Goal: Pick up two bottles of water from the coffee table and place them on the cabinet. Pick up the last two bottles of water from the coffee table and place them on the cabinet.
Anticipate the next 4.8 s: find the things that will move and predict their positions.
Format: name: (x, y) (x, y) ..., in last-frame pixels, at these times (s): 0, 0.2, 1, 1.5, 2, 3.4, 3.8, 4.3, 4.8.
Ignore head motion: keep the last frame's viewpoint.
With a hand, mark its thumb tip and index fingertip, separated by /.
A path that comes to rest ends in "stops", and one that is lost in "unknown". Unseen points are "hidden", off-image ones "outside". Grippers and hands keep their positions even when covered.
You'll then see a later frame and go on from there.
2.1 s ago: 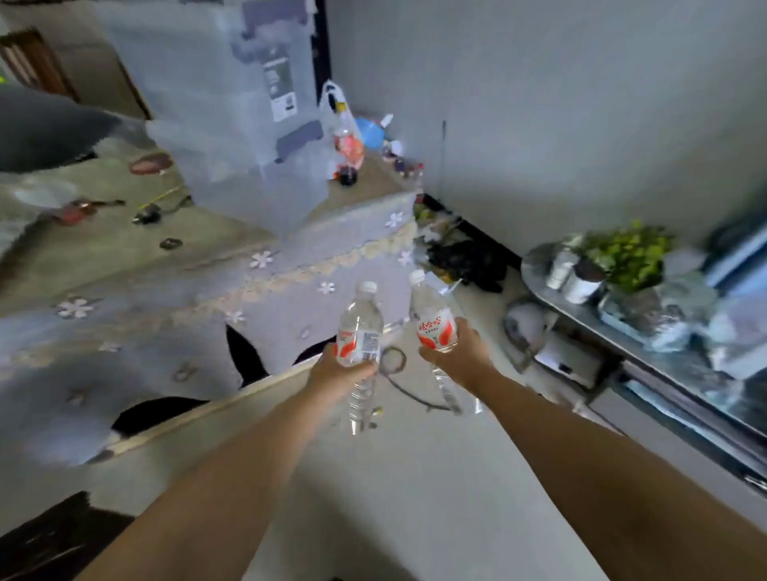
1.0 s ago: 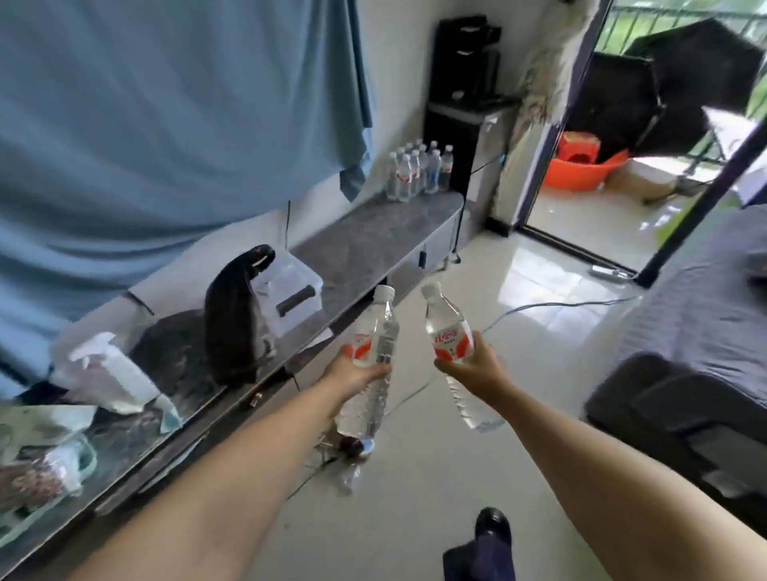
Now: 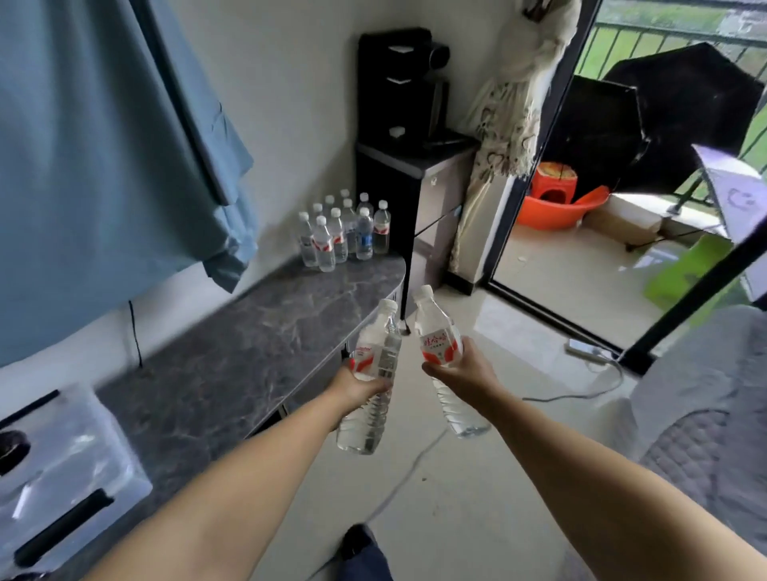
clear water bottle with red label: (372, 375) (354, 298) (340, 224) (338, 243) (341, 248) hidden hidden hidden hidden
clear water bottle with red label: (446, 359) (428, 282) (373, 214) (355, 232) (353, 238) hidden hidden hidden hidden
left hand: (391, 383)/(377, 366) (372, 303)/(360, 299) (353, 228)/(339, 226) (346, 245)/(334, 244) (349, 248)/(333, 248) (261, 220)/(247, 231) (243, 308)/(223, 334) outside outside
right hand: (422, 364)/(442, 346) (407, 285)/(426, 275) (363, 219)/(374, 212) (346, 235)/(358, 229) (352, 242)/(359, 240) (269, 209)/(260, 213) (237, 274)/(221, 286) (356, 562)/(317, 579) outside

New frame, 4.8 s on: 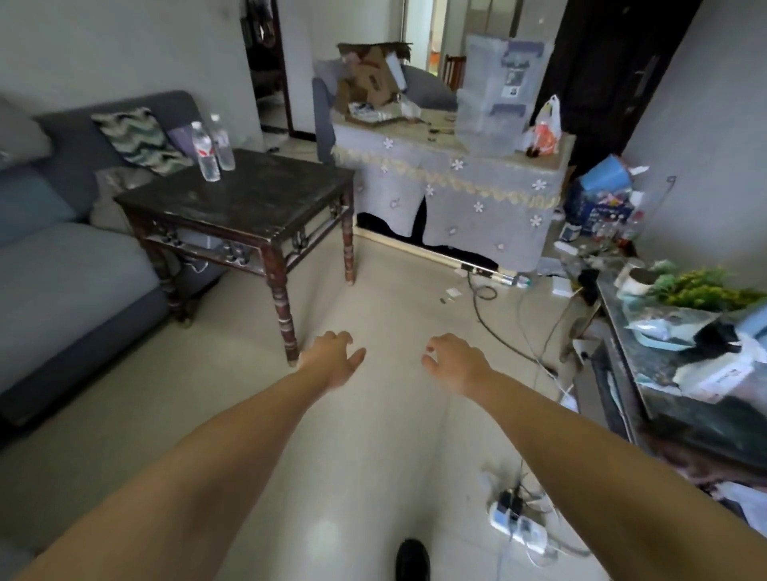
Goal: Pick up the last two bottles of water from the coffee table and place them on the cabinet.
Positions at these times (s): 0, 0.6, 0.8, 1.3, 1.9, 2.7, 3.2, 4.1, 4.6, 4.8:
clear water bottle with red label: (205, 153) (205, 153) (205, 153) (205, 153) (205, 153) (205, 153) (200, 156) (247, 146) (317, 139) (355, 146)
clear water bottle with red label: (222, 144) (222, 144) (222, 144) (222, 144) (222, 144) (222, 144) (220, 146) (272, 139) (346, 139) (386, 147)
left hand: (362, 350)/(348, 342) (368, 241)/(357, 245) (355, 210)/(346, 215) (330, 167)/(322, 173) (300, 153)/(293, 161) (233, 161)/(221, 168) (215, 161)/(196, 165) (255, 151)/(248, 158) (324, 145)/(317, 148) (360, 154)/(356, 157)
right hand: (424, 354)/(430, 350) (405, 240)/(409, 243) (391, 207)/(395, 212) (357, 163)/(361, 170) (320, 144)/(323, 149) (253, 146)/(252, 146) (222, 156)/(222, 148) (269, 146)/(272, 143) (340, 146)/(349, 146) (378, 152)/(390, 153)

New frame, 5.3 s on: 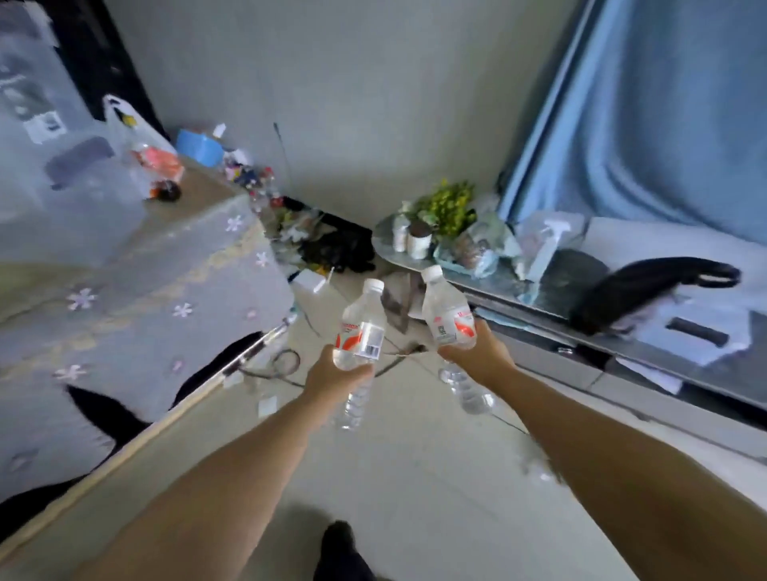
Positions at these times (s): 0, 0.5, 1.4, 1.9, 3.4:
clear water bottle with red label: (358, 351) (656, 356) outside outside outside
clear water bottle with red label: (454, 338) (763, 418) outside outside outside
left hand: (372, 373)/(357, 376) (657, 380)/(638, 365) outside outside outside
right hand: (436, 346)/(455, 329) (722, 414)/(757, 415) outside outside outside

